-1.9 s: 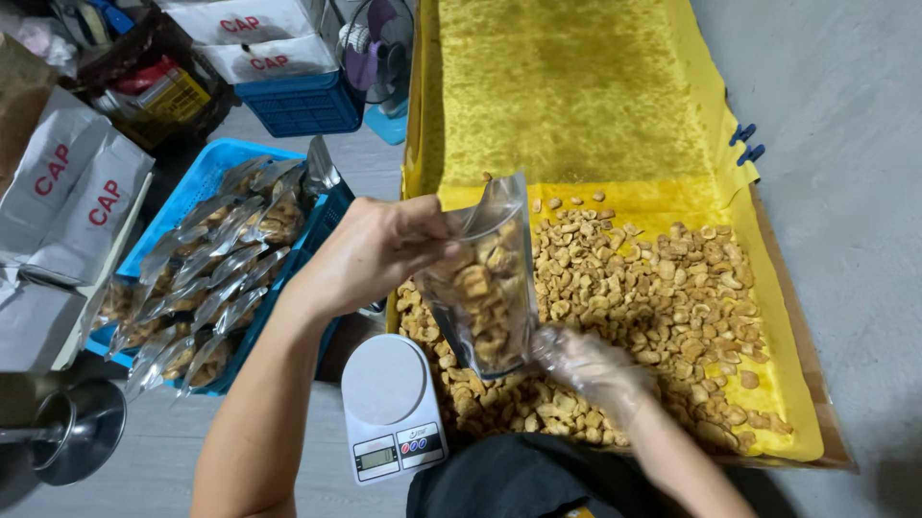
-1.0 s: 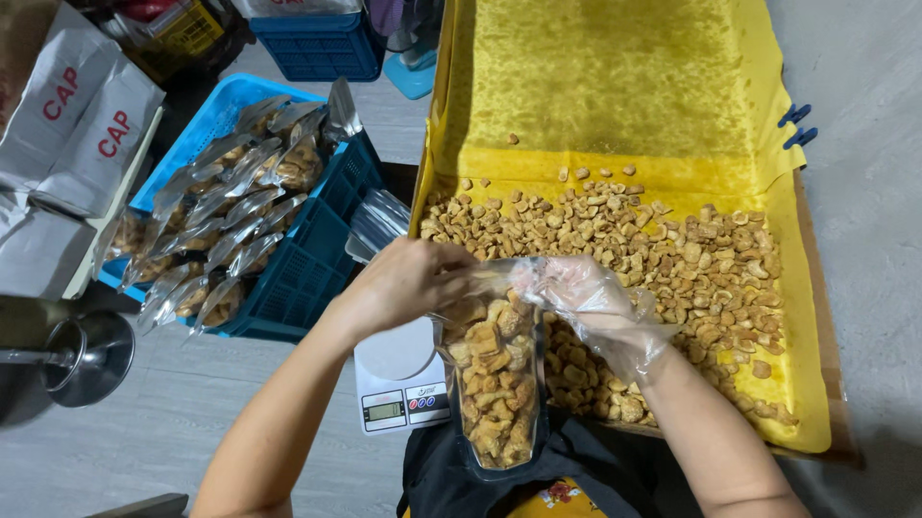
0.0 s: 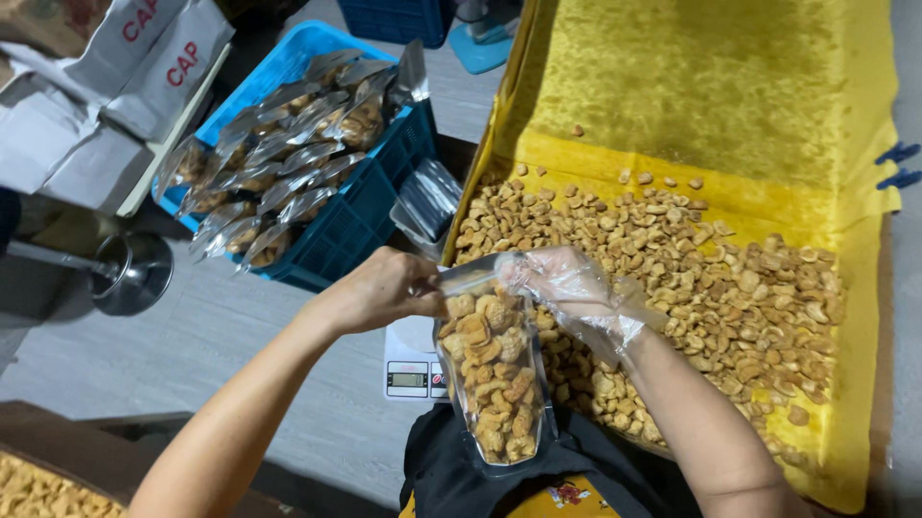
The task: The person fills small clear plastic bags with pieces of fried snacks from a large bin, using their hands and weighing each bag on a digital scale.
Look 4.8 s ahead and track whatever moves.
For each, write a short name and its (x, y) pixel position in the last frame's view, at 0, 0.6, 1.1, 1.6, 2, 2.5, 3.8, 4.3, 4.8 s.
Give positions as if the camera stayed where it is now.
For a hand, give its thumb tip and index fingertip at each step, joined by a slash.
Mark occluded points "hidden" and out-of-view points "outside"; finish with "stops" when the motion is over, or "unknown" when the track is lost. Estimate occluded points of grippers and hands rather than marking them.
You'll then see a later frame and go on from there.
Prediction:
clear snack pouch with silver back: (493, 363) (437, 356) (129, 72) (232, 97) (205, 96) (196, 99) (224, 119) stops
clear snack pouch with silver back: hidden hidden hidden hidden hidden hidden hidden (450, 200) (585, 249)
left hand: (443, 306)/(428, 298) (375, 312)/(384, 281) (102, 101)/(103, 48) (209, 120)/(210, 84) (186, 118)/(194, 86) (165, 101)/(175, 83) (427, 236)/(427, 240) (455, 222)/(455, 218) (583, 294)/(575, 297)
right hand: (501, 273)/(490, 274) (436, 271)/(431, 277) (181, 43)/(136, 25) (256, 91)/(240, 73) (327, 68)/(328, 39) (459, 108)/(472, 88) (571, 291)/(574, 274) (603, 300)/(596, 280) (594, 293)/(580, 296)

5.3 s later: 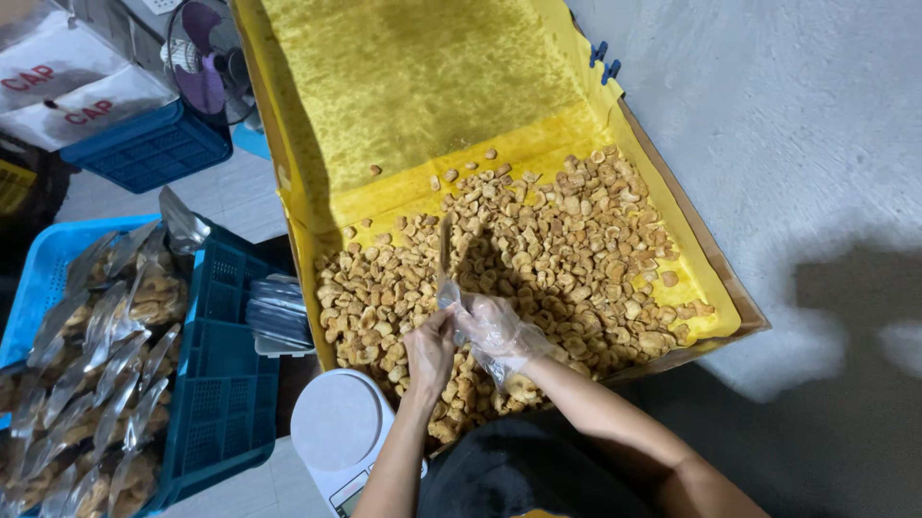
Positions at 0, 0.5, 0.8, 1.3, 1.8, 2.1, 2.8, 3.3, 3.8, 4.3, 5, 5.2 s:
clear snack pouch with silver back: (447, 269) (455, 257) (453, 249) (441, 291) (445, 298) (435, 301) (488, 284) (461, 259) (385, 326) (404, 324) (475, 277) (498, 262)
handful of fried snack pieces: hidden hidden hidden hidden hidden hidden hidden hidden hidden hidden (536, 235) (526, 215)
left hand: (445, 322)/(452, 309) (430, 321)/(400, 278) (432, 315)/(405, 270) (361, 309)/(359, 286) (393, 303)/(394, 312) (390, 292)/(392, 294) (414, 286)/(422, 292) (435, 286)/(458, 262) (363, 358)/(366, 311) (382, 352)/(379, 306) (466, 294)/(462, 249) (505, 277)/(486, 230)
right hand: (454, 309)/(453, 314) (441, 289)/(441, 291) (440, 296)/(437, 282) (489, 285)/(482, 285) (503, 308)/(492, 295) (479, 332)/(484, 344) (544, 291)/(531, 290) (474, 271)/(465, 290) (454, 235)/(475, 202) (492, 284)/(481, 257) (535, 227)/(514, 204) (551, 192)/(528, 173)

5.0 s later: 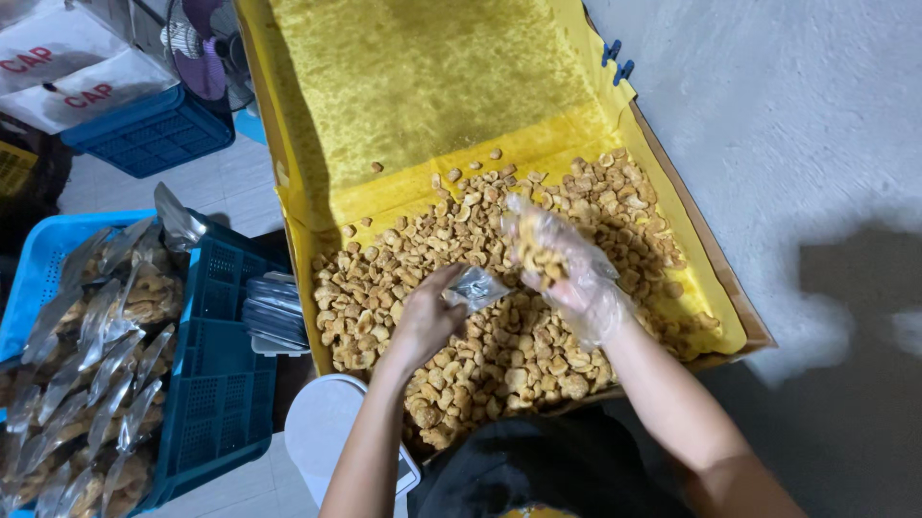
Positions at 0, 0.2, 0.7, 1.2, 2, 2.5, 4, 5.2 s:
clear snack pouch with silver back: (474, 291) (498, 275) (496, 259) (464, 296) (449, 303) (464, 284) (411, 330) (470, 269)
handful of fried snack pieces: (537, 249) (528, 233) (503, 251) hidden hidden hidden hidden hidden
left hand: (465, 308)/(461, 261) (505, 291)/(486, 242) (503, 289)/(484, 238) (443, 317)/(460, 273) (426, 323)/(433, 278) (453, 304)/(444, 255) (386, 350)/(398, 309) (464, 281)/(459, 237)
right hand: (537, 242)/(515, 216) (554, 211)/(531, 188) (525, 195)/(532, 184) (626, 204)/(628, 221) (544, 287)/(533, 249) (547, 177)/(506, 173) (501, 287)/(514, 249) (482, 194)/(474, 181)

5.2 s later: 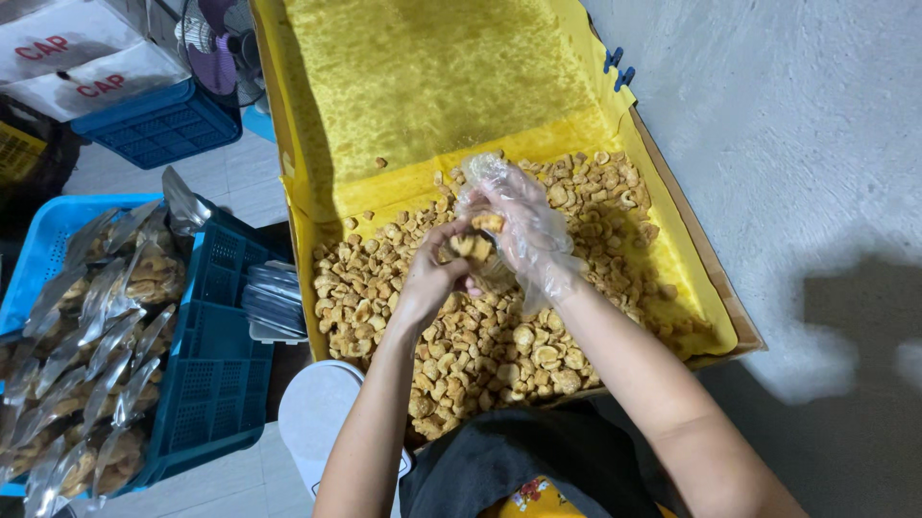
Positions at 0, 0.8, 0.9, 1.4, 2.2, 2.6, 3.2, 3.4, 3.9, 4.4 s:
clear snack pouch with silver back: (475, 256) (415, 303) (414, 310) (438, 292) (447, 283) (422, 305) (443, 306) (430, 317) (321, 373) (248, 448)
left hand: (469, 268)/(466, 225) (390, 321)/(406, 284) (388, 324)/(402, 286) (413, 311)/(422, 264) (418, 303)/(437, 261) (385, 326)/(405, 282) (418, 322)/(433, 280) (404, 327)/(419, 289) (292, 405)/(300, 357) (214, 481)/(204, 440)
right hand: (490, 181)/(483, 169) (613, 241)/(624, 248) (580, 238)/(606, 241) (500, 250)/(496, 238) (511, 214)/(485, 210) (521, 327)/(529, 331) (447, 283)/(438, 267) (471, 244)/(462, 225) (469, 307)/(465, 292) (416, 340)/(415, 322)

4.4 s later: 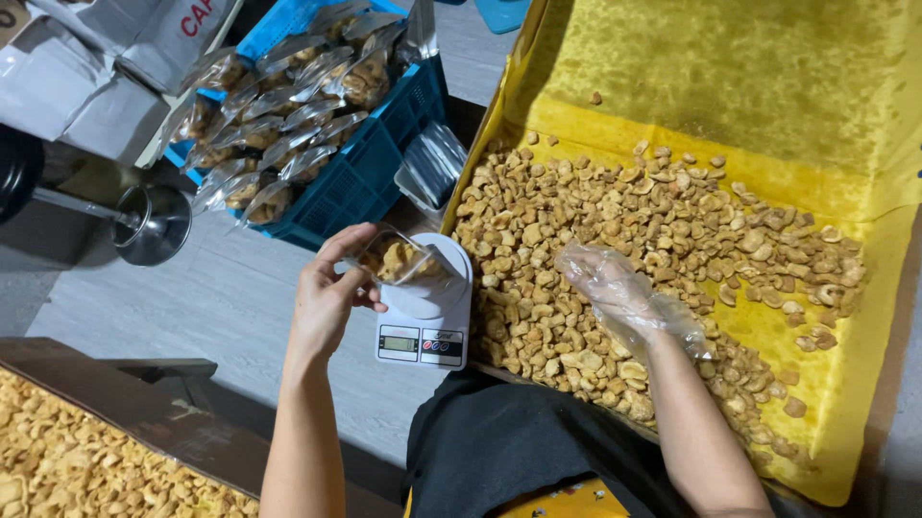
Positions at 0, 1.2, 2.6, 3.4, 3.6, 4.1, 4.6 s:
clear snack pouch with silver back: (402, 260) (435, 228) (588, 97) (603, 70) (591, 69) (587, 82) (585, 87)
left hand: (368, 267)/(376, 231) (410, 207)/(406, 204) (590, 175)/(567, 90) (584, 154)/(508, 55) (602, 170)/(513, 64) (613, 172)/(504, 64) (553, 134)/(499, 41)
right hand: (560, 272)/(563, 256) (541, 302)/(538, 283) (619, 210)/(598, 197) (635, 198)/(612, 167) (624, 195)/(603, 168) (629, 199)/(614, 171) (615, 201)/(594, 180)

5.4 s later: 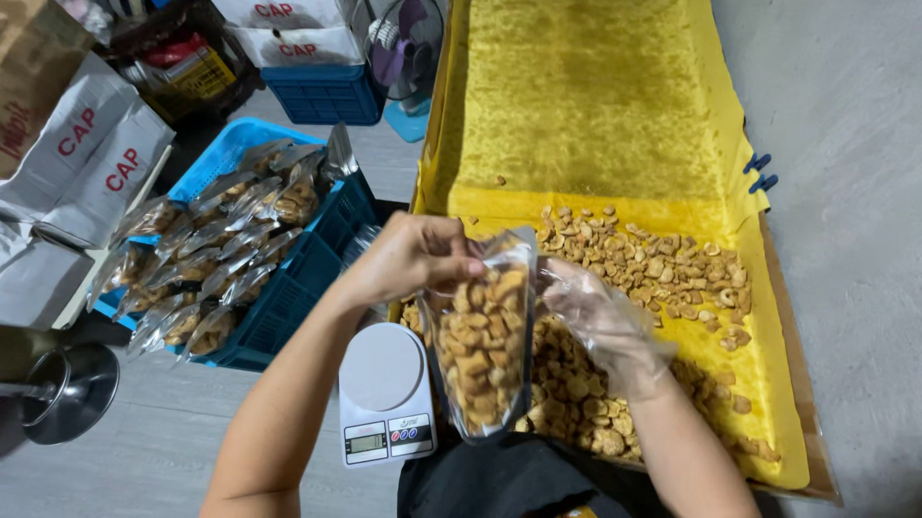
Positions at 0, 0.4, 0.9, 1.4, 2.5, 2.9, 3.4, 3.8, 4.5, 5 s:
clear snack pouch with silver back: (483, 337) (482, 391) (456, 398) (444, 399) (143, 144) (203, 176) (186, 184) stops
empty clear and silver pouch: hidden hidden hidden hidden hidden hidden hidden hidden (344, 289) (435, 262)
left hand: (475, 264)/(463, 270) (464, 317)/(453, 311) (449, 313)/(445, 310) (378, 350)/(363, 360) (123, 151)/(119, 118) (187, 186)/(185, 167) (297, 251)/(299, 251) (370, 286)/(364, 295) (360, 296)/(352, 299) (454, 285)/(452, 289)
right hand: (584, 288)/(541, 267) (483, 315)/(482, 313) (457, 309)/(456, 310) (442, 315)/(440, 316) (177, 116)/(154, 105) (221, 165)/(205, 158) (314, 175)/(314, 159) (472, 297)/(466, 276) (531, 333)/(524, 312) (531, 273)/(519, 260)

